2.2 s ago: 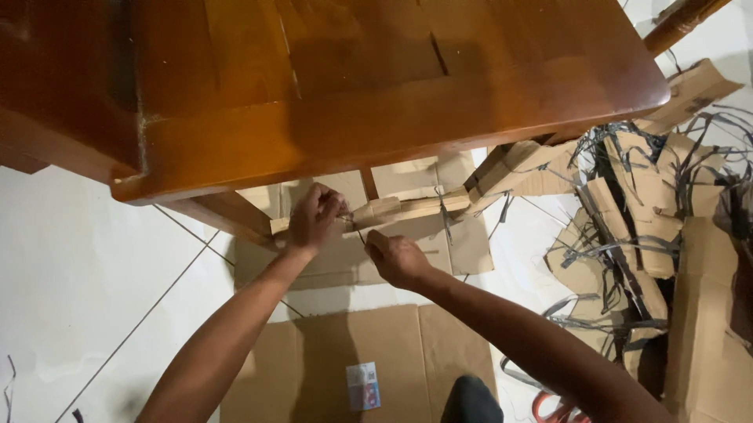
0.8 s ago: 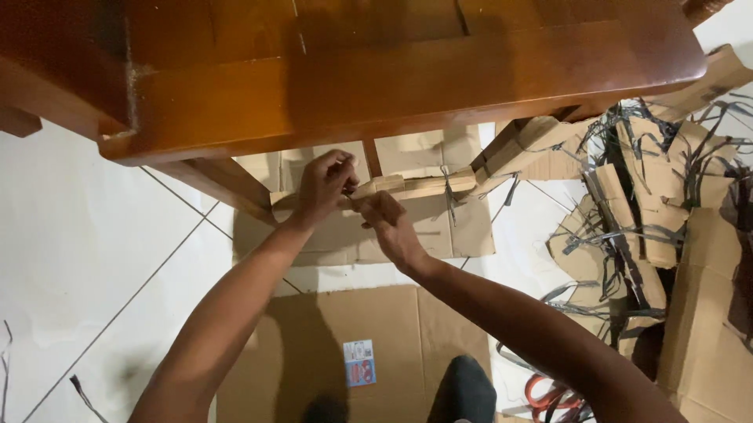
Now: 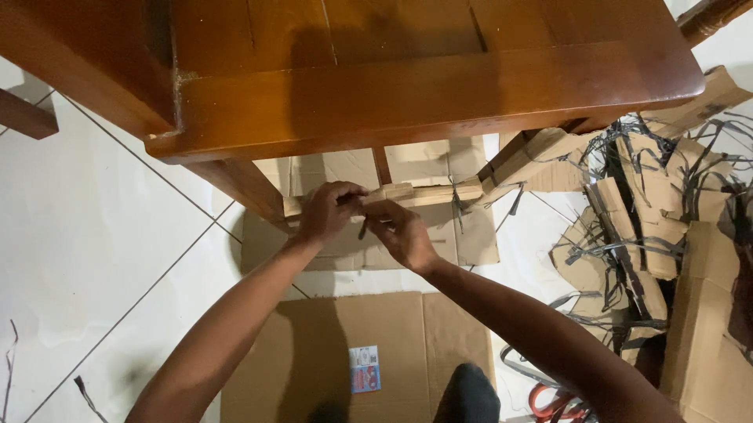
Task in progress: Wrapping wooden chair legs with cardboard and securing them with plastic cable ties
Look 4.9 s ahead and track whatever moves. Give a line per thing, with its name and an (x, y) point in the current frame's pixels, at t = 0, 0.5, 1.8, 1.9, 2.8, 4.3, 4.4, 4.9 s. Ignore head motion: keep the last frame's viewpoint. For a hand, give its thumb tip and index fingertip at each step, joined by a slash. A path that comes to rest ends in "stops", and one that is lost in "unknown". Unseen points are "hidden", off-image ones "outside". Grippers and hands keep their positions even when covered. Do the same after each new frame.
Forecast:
dark plastic tie strip: (364, 211) (364, 196) (360, 201) stops
left hand: (365, 196)/(365, 191) (365, 204)/(366, 183) (357, 201)/(353, 197) (354, 207)/(352, 204) (358, 199)/(351, 201) (354, 196)/(349, 197) (354, 197)/(350, 196) (336, 220)/(338, 200)
right hand: (362, 221)/(359, 211) (369, 204)/(363, 202) (360, 203)/(361, 205) (364, 202)/(364, 205) (366, 206)/(366, 209) (371, 228)/(367, 231) (373, 229)/(368, 233) (382, 261)/(379, 257)

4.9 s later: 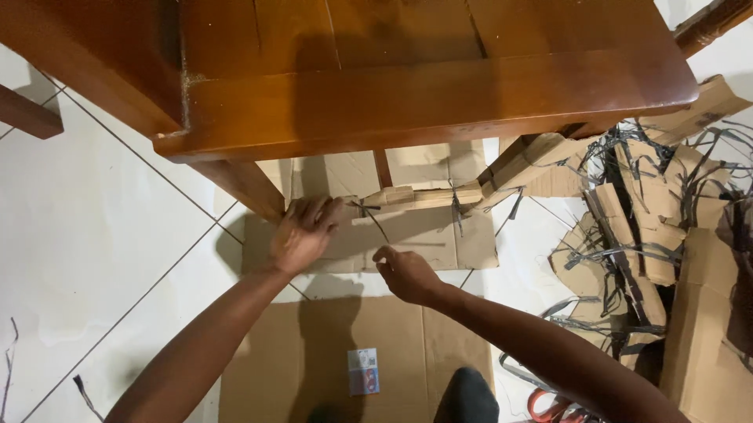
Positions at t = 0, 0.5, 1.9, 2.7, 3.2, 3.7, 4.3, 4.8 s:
dark plastic tie strip: hidden hidden hidden hidden (557, 321) (546, 309) (427, 242) (437, 275)
curved grey plastic strap: (506, 364) (506, 364) (506, 364) (506, 364) (506, 364) (513, 343) (499, 354) (528, 320)
left hand: (336, 222)/(339, 203) (331, 210)/(327, 210) (337, 223)/(334, 206) (341, 221)/(338, 196) (427, 288)/(442, 273) (492, 320)/(491, 309) (436, 248)/(435, 254) (435, 309)/(429, 310)
right hand: (382, 263)/(378, 260) (377, 285)/(376, 284) (398, 305)/(400, 305) (447, 316)/(447, 317) (540, 345)/(538, 339) (533, 356)/(528, 333) (503, 328)/(499, 326) (432, 284)/(428, 284)

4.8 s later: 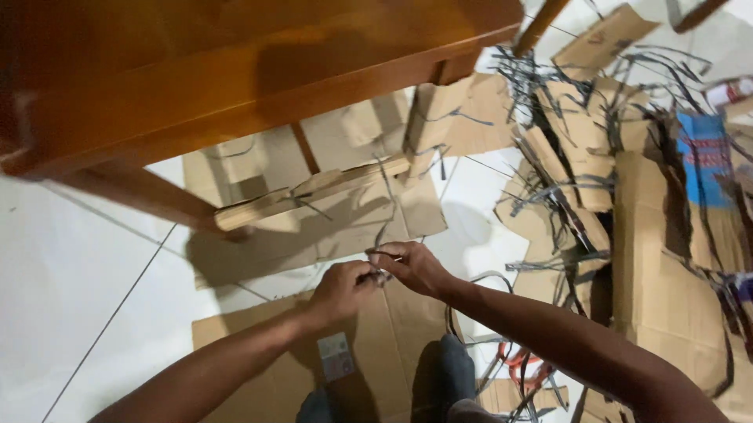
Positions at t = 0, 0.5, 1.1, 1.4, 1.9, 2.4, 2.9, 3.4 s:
dark plastic tie strip: (378, 249) (343, 271) (282, 234) (274, 227) (275, 233) (264, 230) (253, 225) (246, 223)
left hand: (380, 282)/(375, 284) (259, 228)/(253, 210) (258, 212)/(256, 209) (245, 208)/(239, 196) (260, 225)/(255, 205) (257, 206)/(258, 205) (240, 219)/(241, 224) (235, 243)/(240, 241)
right hand: (373, 260)/(372, 260) (336, 264)/(337, 272) (271, 222)/(269, 227) (263, 222)/(261, 226) (263, 223)/(261, 223) (270, 238)/(267, 246) (270, 238)/(267, 239) (264, 240)/(265, 240)

